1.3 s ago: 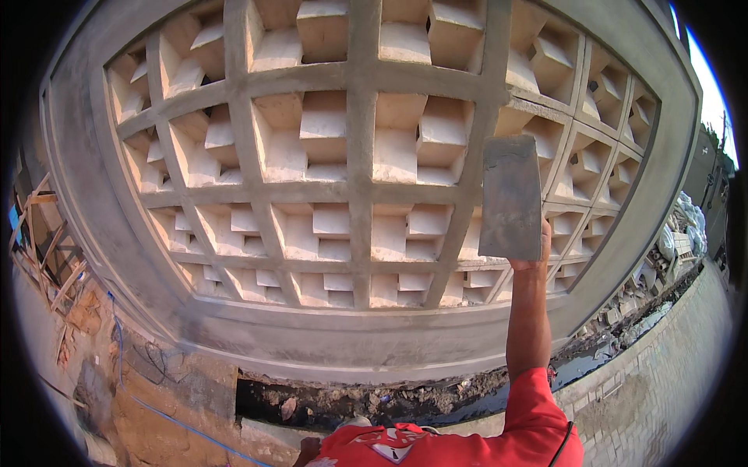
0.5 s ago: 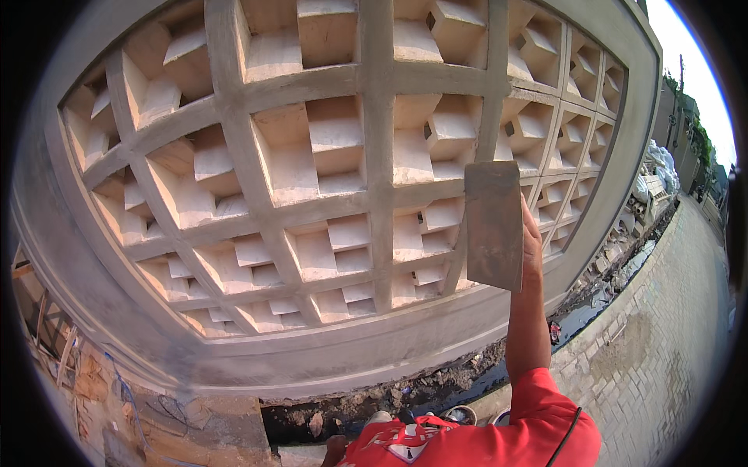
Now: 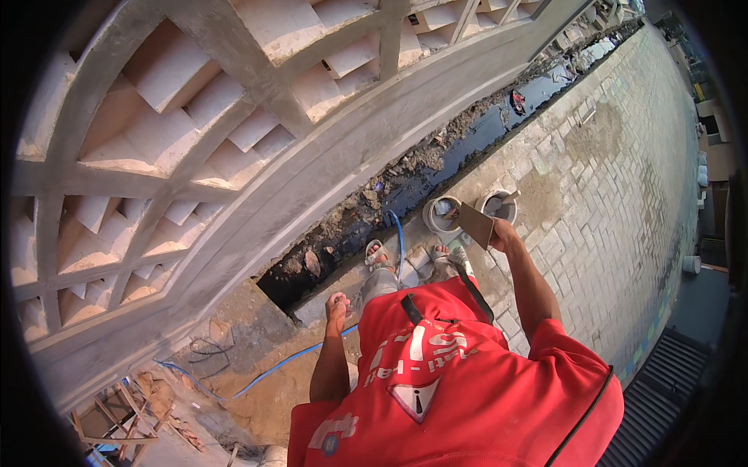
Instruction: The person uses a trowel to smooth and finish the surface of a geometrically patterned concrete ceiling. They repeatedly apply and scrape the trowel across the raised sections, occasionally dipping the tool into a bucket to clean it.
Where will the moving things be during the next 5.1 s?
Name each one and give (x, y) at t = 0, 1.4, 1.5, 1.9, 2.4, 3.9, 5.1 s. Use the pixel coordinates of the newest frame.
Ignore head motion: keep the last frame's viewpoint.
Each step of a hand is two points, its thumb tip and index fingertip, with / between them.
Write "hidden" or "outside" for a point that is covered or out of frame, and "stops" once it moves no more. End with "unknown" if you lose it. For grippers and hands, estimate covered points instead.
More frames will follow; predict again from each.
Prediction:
rectangular steel trowel with wooden handle: (477, 225) (492, 197) (501, 181) outside hidden hidden hidden
left hand: (343, 295)/(343, 293) (391, 284)/(385, 280) (381, 279)/(375, 276) (326, 267)/(327, 269) (321, 262)/(321, 264) (309, 264)/(310, 265) (307, 259)/(306, 261)
right hand: (486, 219)/(477, 220) (505, 196)/(493, 193) (517, 184)/(495, 167) unknown

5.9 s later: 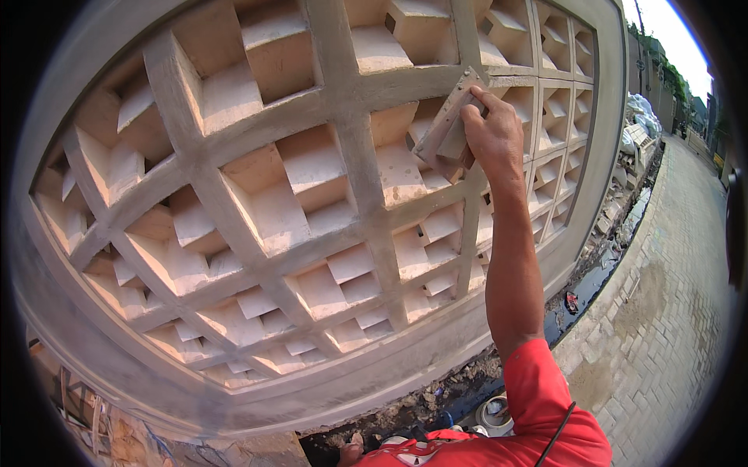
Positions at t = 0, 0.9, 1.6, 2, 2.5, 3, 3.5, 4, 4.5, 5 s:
rectangular steel trowel with wooden handle: (453, 127) (374, 126) (386, 203) (399, 225) (423, 346) (451, 291) (414, 303) (405, 308) (399, 347) (460, 348)
left hand: (365, 436)/(364, 437) (374, 460)/(370, 457) (368, 450)/(368, 451) (366, 454)/(368, 455) (365, 455)/(366, 456) (344, 463)/(344, 463) (338, 465)/(339, 464) (329, 465)/(330, 466) (323, 466)/outside outside
right hand: (460, 113)/(465, 93) (376, 127)/(373, 90) (392, 210)/(383, 175) (402, 238)/(392, 204) (428, 346)/(421, 325) (458, 287)/(464, 273) (418, 306)/(428, 288) (408, 310)/(418, 291) (401, 345)/(402, 324) (469, 341)/(464, 331)

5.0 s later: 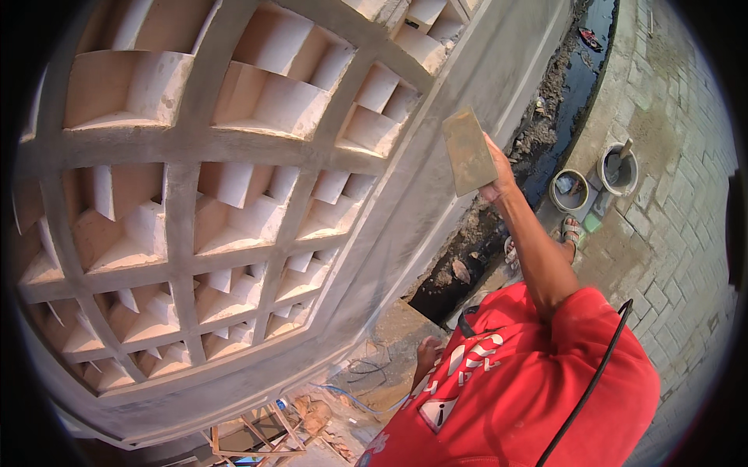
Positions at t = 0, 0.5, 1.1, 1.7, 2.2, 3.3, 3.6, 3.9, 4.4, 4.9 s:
rectangular steel trowel with wooden handle: (469, 152) (443, 131) (403, 151) (446, 222) (540, 233) (540, 216) (551, 241) (552, 229) (590, 197) (608, 199)
left hand: (434, 340)/(434, 337) (443, 340)/(445, 336) (446, 343)/(448, 339) (451, 331)/(453, 328) (484, 328)/(487, 325) (506, 271)/(507, 272) (494, 295)/(496, 296) (496, 317)/(498, 318) (524, 331)/(526, 331) (526, 320)/(530, 317)
right hand: (473, 138)/(463, 126) (452, 119)/(445, 106) (408, 140)/(413, 126) (446, 214)/(439, 202) (539, 227)/(539, 214) (549, 217)/(547, 209) (557, 239)/(552, 232) (560, 227)/(556, 220) (595, 191)/(590, 185) (610, 196)/(606, 183)

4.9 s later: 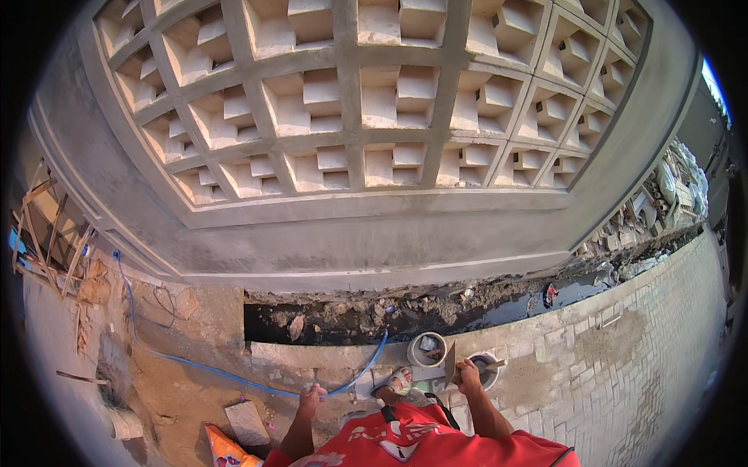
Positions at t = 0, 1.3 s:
rectangular steel trowel with wooden handle: (452, 365) (497, 382)
left hand: (317, 387)/(321, 389) (362, 455)/(363, 453)
right hand: (457, 363)/(460, 357) (506, 378)/(503, 377)

